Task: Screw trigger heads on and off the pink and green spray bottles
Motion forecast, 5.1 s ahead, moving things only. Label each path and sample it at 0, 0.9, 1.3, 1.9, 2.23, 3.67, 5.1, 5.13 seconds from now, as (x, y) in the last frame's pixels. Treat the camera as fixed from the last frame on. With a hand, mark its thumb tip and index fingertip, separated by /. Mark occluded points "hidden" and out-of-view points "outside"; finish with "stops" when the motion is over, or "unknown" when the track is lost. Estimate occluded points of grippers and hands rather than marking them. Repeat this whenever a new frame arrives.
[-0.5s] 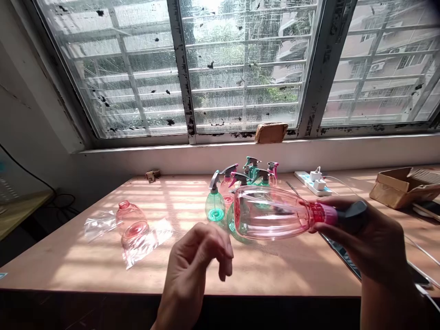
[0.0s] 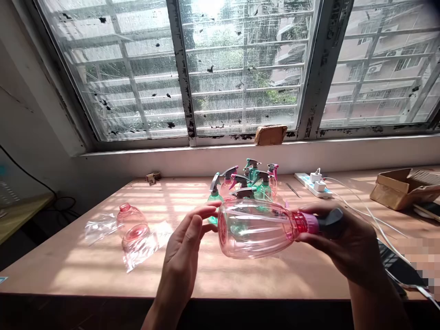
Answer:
pink translucent bottle: (256, 229) (244, 228) (247, 237) (228, 232) (235, 247) (225, 256) (212, 233) (212, 233)
pink and grey trigger head: (324, 222) (307, 224) (305, 225) (286, 238) (296, 238) (246, 247) (210, 199) (210, 199)
left hand: (198, 212)/(216, 210) (205, 256)/(197, 192) (216, 267)/(210, 210) (214, 241)/(209, 199) (231, 284)/(220, 206) (239, 266)/(242, 242) (172, 205)/(160, 195) (166, 203)/(152, 193)
right hand: (295, 234)/(300, 214) (281, 235)/(286, 220) (284, 238)/(285, 222) (282, 239)/(271, 228) (287, 223)/(276, 230) (232, 256)/(236, 246) (282, 227)/(280, 214) (282, 227)/(281, 216)

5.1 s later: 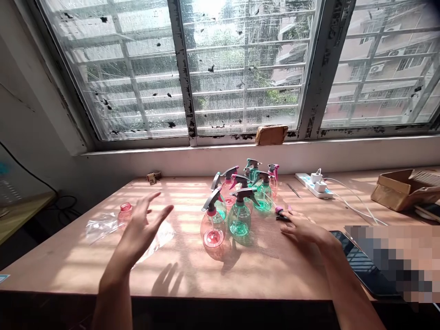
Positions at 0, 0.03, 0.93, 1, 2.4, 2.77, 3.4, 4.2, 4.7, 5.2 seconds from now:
pink translucent bottle: (126, 216) (126, 216) (162, 218) (169, 224) (219, 250) (220, 253) (226, 232) (217, 237) stops
pink and grey trigger head: (283, 214) (282, 215) (325, 206) (332, 204) (268, 236) (279, 249) (290, 246) (288, 241) (292, 233) (279, 230)
left hand: (172, 205)/(160, 195) (166, 203)/(152, 193) (163, 217)/(151, 192) (173, 226)/(164, 198) (229, 275)/(221, 216) (228, 297)/(211, 226) (204, 255)/(203, 206) (173, 252)/(196, 205) (190, 270)/(192, 198) (206, 275)/(200, 204)

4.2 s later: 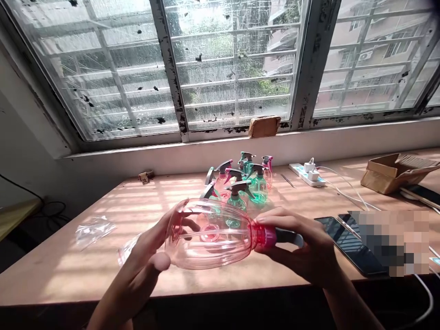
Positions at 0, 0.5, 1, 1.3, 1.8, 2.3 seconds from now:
pink translucent bottle: (210, 235) (213, 231) (211, 232) (213, 243) (200, 239) (217, 237)
pink and grey trigger head: (280, 237) (279, 233) (274, 228) (282, 263) (257, 234) (271, 229)
left hand: (162, 255)/(187, 203) (180, 273)/(182, 196) (198, 276)/(189, 202) (176, 258)/(195, 199) (191, 250)/(183, 202) (212, 259)/(201, 212)
right hand: (256, 249)/(257, 227) (254, 250)/(260, 225) (251, 242)/(256, 224) (271, 297)/(259, 239) (260, 217)/(241, 227) (263, 218)/(253, 219)

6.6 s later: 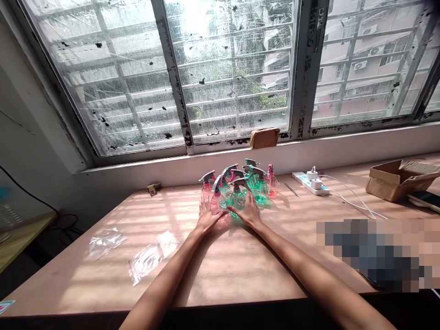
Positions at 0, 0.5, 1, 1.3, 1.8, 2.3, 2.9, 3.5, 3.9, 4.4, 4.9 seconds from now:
green translucent bottle: (237, 204) (249, 228) (245, 256) (244, 259) (239, 258) (242, 252) (243, 255) (231, 246) (215, 244) (189, 238) (188, 237)
green and grey trigger head: (240, 183) (271, 197) (284, 252) (282, 254) (275, 257) (278, 254) (280, 253) (282, 241) (295, 232) (284, 239) (293, 239)
pink spray bottle: (236, 179) (240, 190) stops
left hand: (223, 207)/(215, 194) (259, 281)/(233, 226) (237, 270)/(224, 236) (246, 278)/(225, 235) (219, 252)/(228, 242) (228, 257)/(225, 237) (232, 260)/(225, 237) (229, 259)/(218, 233) (218, 254)/(203, 241) (202, 251)/(183, 231) (222, 269)/(226, 251)
right hand: (228, 207)/(247, 190) (247, 227)/(245, 215) (294, 228)/(272, 226) (274, 242)/(269, 248) (275, 252)/(267, 251) (275, 247)/(271, 253) (274, 247)/(271, 253) (284, 238)/(280, 241) (294, 236)/(293, 229) (276, 249)/(273, 236) (215, 202)/(213, 188)

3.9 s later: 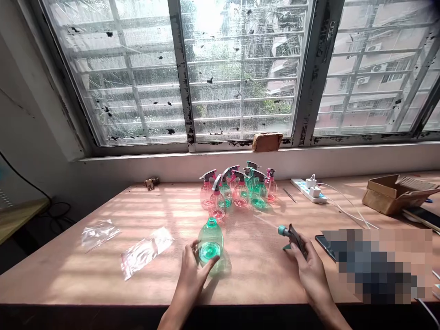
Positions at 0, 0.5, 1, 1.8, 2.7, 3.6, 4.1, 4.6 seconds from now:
pink translucent bottle: (217, 207) (217, 207) (215, 208) (236, 246) (244, 281) (240, 260) (240, 261) (233, 259)
pink and grey trigger head: (217, 183) (217, 183) (216, 184) (270, 248) (276, 262) (275, 255) (275, 255) (284, 244)
green translucent bottle: (210, 244) (184, 236) stops
green and grey trigger head: (292, 237) (281, 244) (289, 242) stops
left hand: (213, 254)/(198, 240) (197, 250)/(180, 228) (215, 269)/(221, 252) (226, 284)/(218, 241) (243, 322)/(232, 263) (227, 278)/(225, 248) (229, 283)/(221, 241) (223, 262)/(222, 249)
right hand: (291, 242)/(289, 234) (271, 254)/(269, 240) (214, 202)/(213, 187) (264, 245)/(264, 237) (269, 247)/(265, 244) (269, 244)/(269, 237) (270, 245)/(267, 240) (282, 242)/(283, 234)

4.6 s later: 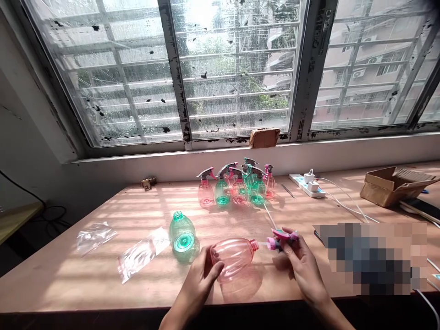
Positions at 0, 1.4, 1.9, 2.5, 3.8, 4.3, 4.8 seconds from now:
pink translucent bottle: (232, 258) (219, 236) (217, 238) (191, 225) stops
pink and grey trigger head: (283, 240) (269, 257) (282, 246) (282, 246) (282, 246) (282, 246) hidden
pink spray bottle: (239, 189) (239, 189) (239, 189) (239, 189) (239, 255) (243, 251) (245, 261)
left hand: (222, 261)/(221, 247) (220, 265)/(206, 236) (240, 279)/(248, 253) (224, 257)/(214, 232) (228, 265)/(220, 238) (231, 270)/(230, 243) (227, 260)/(230, 254)
right hand: (281, 239)/(282, 230) (261, 256)/(260, 239) (262, 258)/(254, 250) (247, 201)/(246, 188) (261, 243)/(266, 254) (264, 238)/(267, 249) (275, 240)/(273, 239)

